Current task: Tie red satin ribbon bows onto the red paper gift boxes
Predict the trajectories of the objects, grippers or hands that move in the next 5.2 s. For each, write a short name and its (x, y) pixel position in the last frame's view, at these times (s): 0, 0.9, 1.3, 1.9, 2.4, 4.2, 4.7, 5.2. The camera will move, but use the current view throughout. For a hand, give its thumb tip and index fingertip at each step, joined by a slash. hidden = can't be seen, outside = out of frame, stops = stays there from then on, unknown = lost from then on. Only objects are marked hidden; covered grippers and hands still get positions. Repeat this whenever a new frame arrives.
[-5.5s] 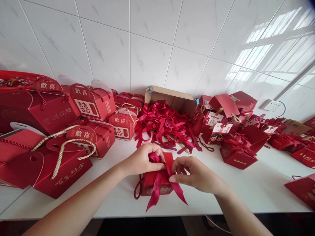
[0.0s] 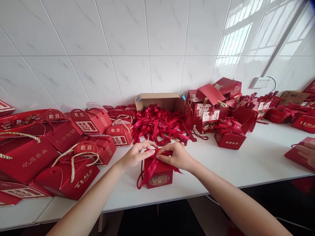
red gift box with red cord handle: (159, 172) (158, 172) (157, 170) (157, 171) (157, 171) (230, 107) (229, 114) (229, 114)
red satin ribbon: (157, 158) (155, 158) (157, 159) (155, 161) (154, 161) hidden (232, 102) (232, 102)
red gift box with gold rope handle: (69, 177) (69, 177) (69, 177) (69, 177) (69, 177) (69, 177) (69, 177) (93, 181)
left hand: (154, 150)/(149, 157) (153, 154)/(148, 160) (132, 160)/(134, 155) (129, 174)/(128, 168) stops
right hand: (157, 157)/(156, 159) (157, 157)/(157, 157) (166, 149)/(164, 149) (159, 161)/(157, 162) (157, 161)/(158, 161) (211, 95)/(211, 98) (165, 141)/(162, 139) (166, 142)/(164, 141)

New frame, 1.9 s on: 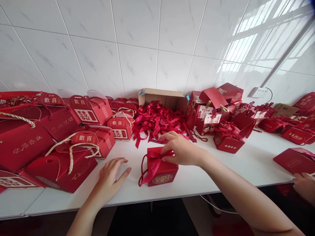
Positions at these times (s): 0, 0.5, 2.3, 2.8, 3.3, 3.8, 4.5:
red gift box with red cord handle: (162, 168) (161, 168) (234, 112) (232, 119) stops
red satin ribbon: (159, 158) (158, 158) hidden (236, 108) stops
red gift box with gold rope handle: (66, 169) (66, 169) (66, 169) (66, 169) (94, 175) (123, 181) (141, 160)
right hand: (164, 159)/(161, 159) (162, 158)/(162, 158) (217, 99)/(217, 101) (166, 139)/(163, 137) (168, 140)/(165, 139) (168, 141)/(165, 139) (163, 134)/(161, 133)

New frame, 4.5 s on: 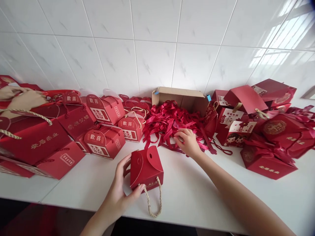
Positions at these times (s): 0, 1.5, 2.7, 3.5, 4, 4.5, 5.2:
red gift box with gold rope handle: (146, 168) (156, 156) hidden (157, 151) (159, 152) (162, 151) (164, 154)
red satin ribbon: (176, 139) (213, 148) (187, 160) (173, 140) (185, 131) (186, 139) (171, 145)
left hand: (144, 178)/(132, 155) (158, 148)/(157, 146) unknown
right hand: (175, 138)/(173, 137) (196, 125)/(197, 125) (170, 143)/(172, 148) (166, 125)/(166, 131) (247, 95)/(233, 100) (207, 111)/(203, 128) (164, 136)/(169, 145)

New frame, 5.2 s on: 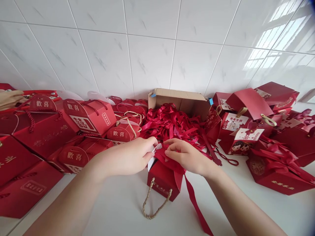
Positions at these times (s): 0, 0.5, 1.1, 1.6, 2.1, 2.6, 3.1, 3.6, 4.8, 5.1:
red satin ribbon: (175, 166) (172, 171) (162, 160) (170, 161) (174, 161) (174, 163) (169, 160) (165, 162) (167, 165) (167, 165)
left hand: (151, 153)/(148, 157) (156, 154)/(147, 162) (107, 117)/(98, 118) (151, 161)/(150, 161) (155, 157)/(154, 161) (142, 164)/(142, 163) (137, 151)/(122, 155) (109, 100)/(115, 111) (124, 112)/(123, 112) (120, 110)/(120, 111)
right hand: (165, 152)/(173, 165) (159, 155)/(163, 167) (185, 172)/(188, 169) (187, 164)/(192, 167) (198, 162)/(195, 168) (203, 166)/(200, 172) (197, 155)/(214, 162) (209, 138)/(210, 144) (241, 121)/(233, 118) (241, 121)/(232, 118)

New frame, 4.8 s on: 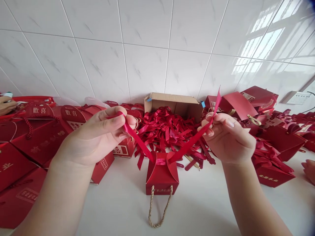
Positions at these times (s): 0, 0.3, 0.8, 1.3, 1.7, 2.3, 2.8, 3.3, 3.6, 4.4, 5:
red satin ribbon: (162, 161) (162, 161) (158, 163) (160, 168) (163, 171) (163, 176) (162, 173) (162, 173) (162, 173) (173, 133) (171, 133)
left hand: (125, 117)/(123, 117) (122, 115)/(121, 116) (130, 111)/(126, 110) (143, 104)/(138, 103) (149, 104)/(143, 100) (147, 105)/(142, 100) (148, 107)/(144, 101) (151, 108)/(147, 104) (151, 108)/(146, 103) (175, 134)/(167, 127) (175, 136)/(171, 134)
right hand: (223, 121)/(217, 119) (223, 121)/(216, 119) (224, 125)/(215, 110) (216, 118)/(210, 106) (219, 116)/(212, 105) (222, 117)/(214, 105) (216, 117)/(209, 105) (212, 119)/(206, 106) (211, 120)/(204, 106) (189, 129)/(189, 122) (179, 137)/(170, 128)

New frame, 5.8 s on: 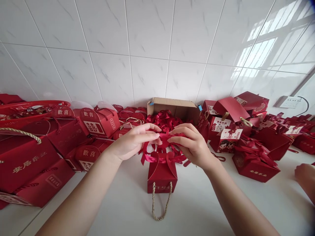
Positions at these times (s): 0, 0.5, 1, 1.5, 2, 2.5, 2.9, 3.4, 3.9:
red satin ribbon: (164, 140) (165, 140) (163, 163) (164, 164) (165, 165) (163, 168) (163, 167) (168, 165) (162, 164)
left hand: (159, 134)/(162, 132) (143, 142)/(152, 124) (115, 160)/(110, 168) (145, 162)/(144, 158) (158, 165)/(153, 166) (156, 170)/(150, 171) (155, 169)/(151, 158) (162, 157)/(159, 160) (155, 167)/(151, 165)
right hand: (177, 140)/(168, 143) (190, 140)/(185, 139) (211, 167)/(212, 171) (185, 163)/(182, 159) (172, 164)/(181, 172) (176, 171)/(186, 177) (184, 165)/(185, 174) (170, 165)/(170, 162) (166, 166)/(165, 168)

